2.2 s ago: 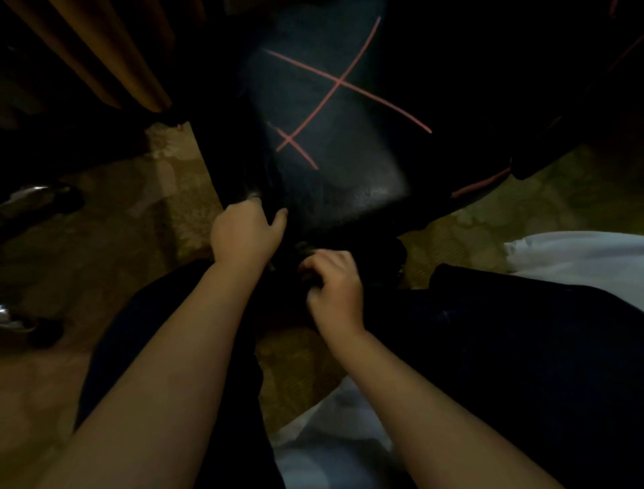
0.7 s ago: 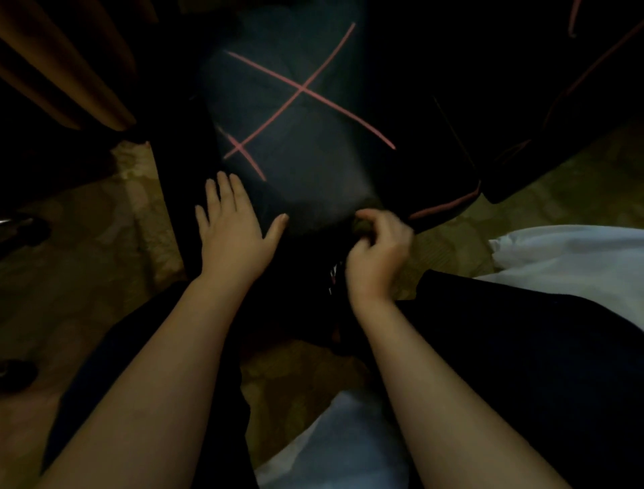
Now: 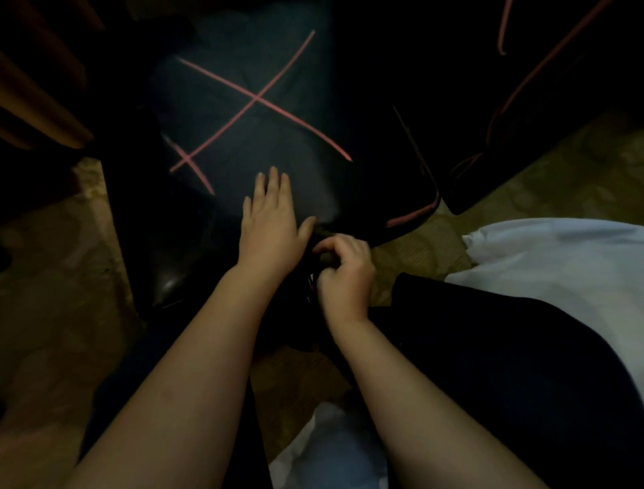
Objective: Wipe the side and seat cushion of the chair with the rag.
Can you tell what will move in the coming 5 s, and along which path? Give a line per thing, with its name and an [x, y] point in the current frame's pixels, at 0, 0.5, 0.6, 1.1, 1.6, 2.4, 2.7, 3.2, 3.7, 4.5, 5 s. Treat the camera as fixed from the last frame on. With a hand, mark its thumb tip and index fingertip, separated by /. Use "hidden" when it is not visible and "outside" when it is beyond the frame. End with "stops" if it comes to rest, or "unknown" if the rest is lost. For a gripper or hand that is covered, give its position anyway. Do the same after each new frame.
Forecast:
dark rag: [325, 252] [348, 239] [382, 222] [378, 217] [394, 242] [329, 248] [392, 226] [355, 234] [375, 240] [303, 258] [280, 274]
left hand: [310, 215]/[279, 168] [305, 220]/[274, 169] [303, 221]/[273, 170] [294, 222]/[270, 171] [291, 222]/[269, 170] [241, 230]/[212, 185] [240, 231]/[213, 187] [244, 226]/[216, 184] [216, 226]/[191, 186] [225, 231]/[189, 198] [229, 243]/[201, 203]
right hand: [332, 275]/[316, 252] [357, 265]/[343, 244] [383, 247]/[374, 223] [378, 244]/[369, 219] [388, 258]/[400, 237] [338, 267]/[334, 242] [390, 247]/[393, 221] [355, 257]/[350, 231] [374, 259]/[370, 237] [317, 276]/[298, 260] [298, 295]/[273, 284]

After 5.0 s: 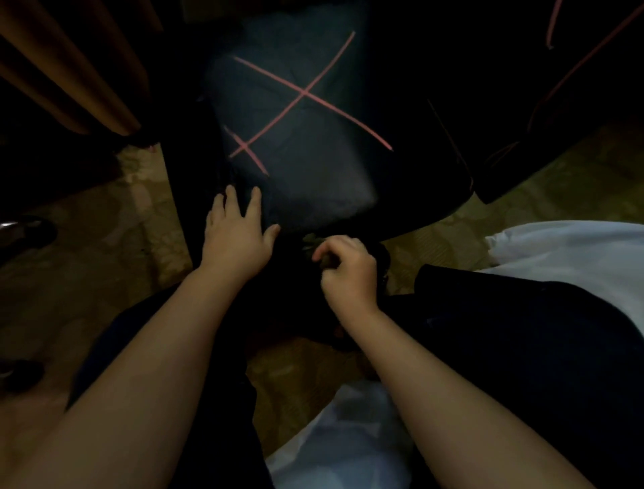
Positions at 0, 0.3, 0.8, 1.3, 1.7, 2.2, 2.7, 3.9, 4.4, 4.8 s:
dark rag: [321, 252] [363, 228] [422, 194] [461, 185] [438, 194] [426, 196] [423, 168] [415, 100] [433, 172] [414, 100]
black swivel chair with red marks: [320, 127] [318, 127] [320, 125] [328, 122] [326, 123] [315, 119] stops
left hand: [275, 221]/[252, 184] [256, 223]/[254, 189] [281, 217]/[250, 186] [361, 190]/[347, 161] [351, 187]/[338, 159] [333, 189]/[327, 159] [324, 187]/[323, 159] [335, 182]/[332, 157] stops
right hand: [335, 273]/[315, 260] [367, 251]/[363, 223] [419, 213]/[418, 184] [456, 202]/[462, 173] [439, 211]/[443, 180] [424, 218]/[439, 184] [424, 187]/[442, 149] [422, 111]/[419, 86] [439, 181]/[433, 151] [419, 110]/[416, 89]

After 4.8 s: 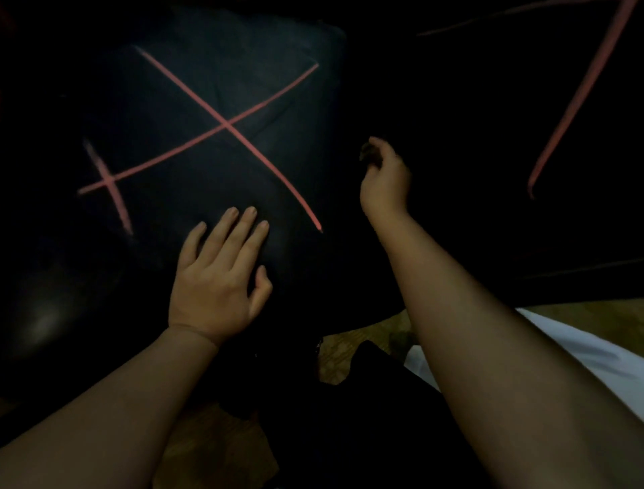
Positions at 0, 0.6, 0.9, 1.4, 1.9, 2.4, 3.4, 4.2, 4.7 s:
dark rag: [369, 154] [380, 239] [370, 161] [377, 218] [352, 207] [329, 205] [359, 213] [304, 236] [346, 218]
black swivel chair with red marks: [231, 164] [229, 168] [230, 168] [231, 168] [231, 167] [230, 167] [229, 167] [228, 174] [223, 177]
left hand: [257, 258]/[257, 218] [256, 257]/[255, 217] [263, 258]/[259, 217] [273, 258]/[265, 219] [242, 266]/[254, 222] [241, 265]/[255, 222] [268, 252]/[267, 226] [209, 270]/[190, 230] [154, 244]/[135, 191]
right hand: [374, 168]/[373, 142] [391, 257]/[387, 219] [379, 174]/[377, 147] [373, 242]/[368, 207] [352, 232]/[343, 202] [333, 228]/[323, 199] [350, 230]/[349, 195] [309, 254]/[309, 227] [334, 234]/[343, 202]

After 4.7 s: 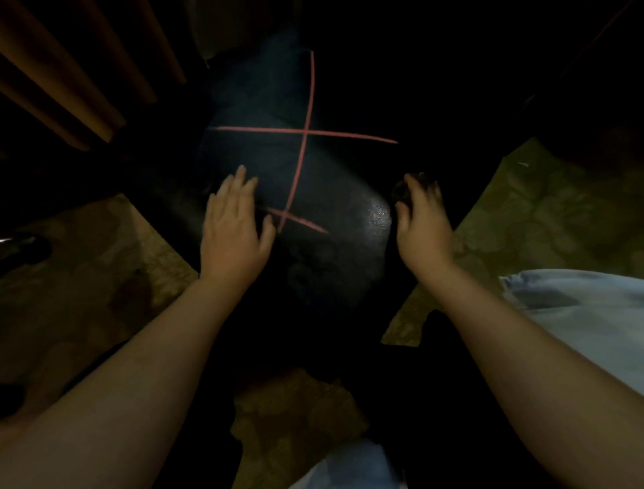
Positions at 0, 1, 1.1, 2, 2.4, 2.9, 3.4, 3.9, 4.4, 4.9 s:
dark rag: [411, 190] [423, 193] [402, 201] [394, 192] [327, 243] [390, 219] [418, 204] [379, 190] [341, 217] [346, 215]
black swivel chair with red marks: [312, 163] [314, 171] [313, 171] [321, 178] [322, 177] [317, 178] [315, 169] [313, 160] stops
left hand: [266, 217]/[250, 181] [278, 218]/[268, 197] [264, 212]/[249, 187] [271, 221]/[263, 203] [260, 223]/[241, 196] [238, 214]/[233, 187] [317, 234]/[309, 209] [297, 216]/[299, 185] [288, 212]/[290, 189] [279, 204]/[263, 178]
right hand: [401, 204]/[407, 177] [418, 207]/[424, 183] [399, 216]/[404, 189] [393, 212]/[390, 185] [327, 262]/[316, 233] [386, 241]/[389, 211] [416, 221]/[414, 195] [383, 212]/[371, 187] [353, 236]/[339, 208] [349, 231]/[348, 205]

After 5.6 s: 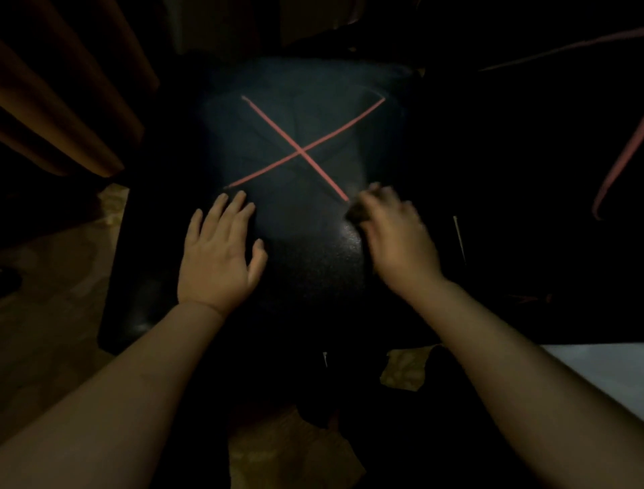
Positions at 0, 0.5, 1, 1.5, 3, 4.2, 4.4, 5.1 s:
dark rag: [361, 208] [338, 222] [289, 256] [316, 245] [400, 210] [408, 215] [347, 224] [282, 239]
black swivel chair with red marks: [302, 186] [304, 185] [302, 189] [302, 193] [315, 210] [328, 205] stops
left hand: [257, 239]/[246, 206] [273, 237]/[258, 220] [236, 237]/[209, 207] [272, 280]/[250, 263] [226, 262]/[203, 229] [192, 226]/[171, 202] [202, 229]/[182, 204] [203, 232]/[184, 209]
right hand: [365, 225]/[361, 197] [349, 242]/[337, 218] [302, 270]/[289, 244] [319, 264]/[313, 234] [391, 227]/[390, 204] [401, 231]/[400, 207] [346, 247]/[350, 219] [295, 258]/[287, 229]

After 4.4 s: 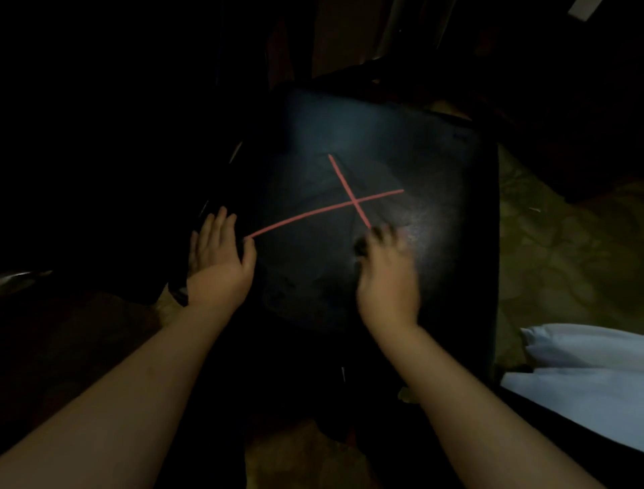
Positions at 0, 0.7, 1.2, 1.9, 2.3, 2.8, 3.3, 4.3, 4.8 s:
dark rag: [373, 242] [314, 252] [374, 216] [308, 246] [381, 207] [345, 256] [342, 267] [385, 195] [417, 174]
black swivel chair with red marks: [356, 224] [354, 222] [353, 222] [351, 222] [350, 222] [352, 221] [348, 222] [344, 223] [341, 222]
left hand: [245, 240]/[227, 218] [246, 243]/[229, 223] [245, 242]/[229, 222] [242, 241]/[228, 220] [242, 239]/[229, 219] [216, 210]/[199, 203] [302, 215]/[279, 200] [296, 229]/[275, 204] [288, 227]/[275, 202]
right hand: [372, 263]/[376, 237] [325, 270]/[319, 244] [380, 236]/[375, 209] [320, 262]/[305, 236] [387, 231]/[377, 207] [352, 271]/[332, 249] [336, 290]/[314, 271] [382, 209]/[378, 187] [414, 181]/[416, 159]

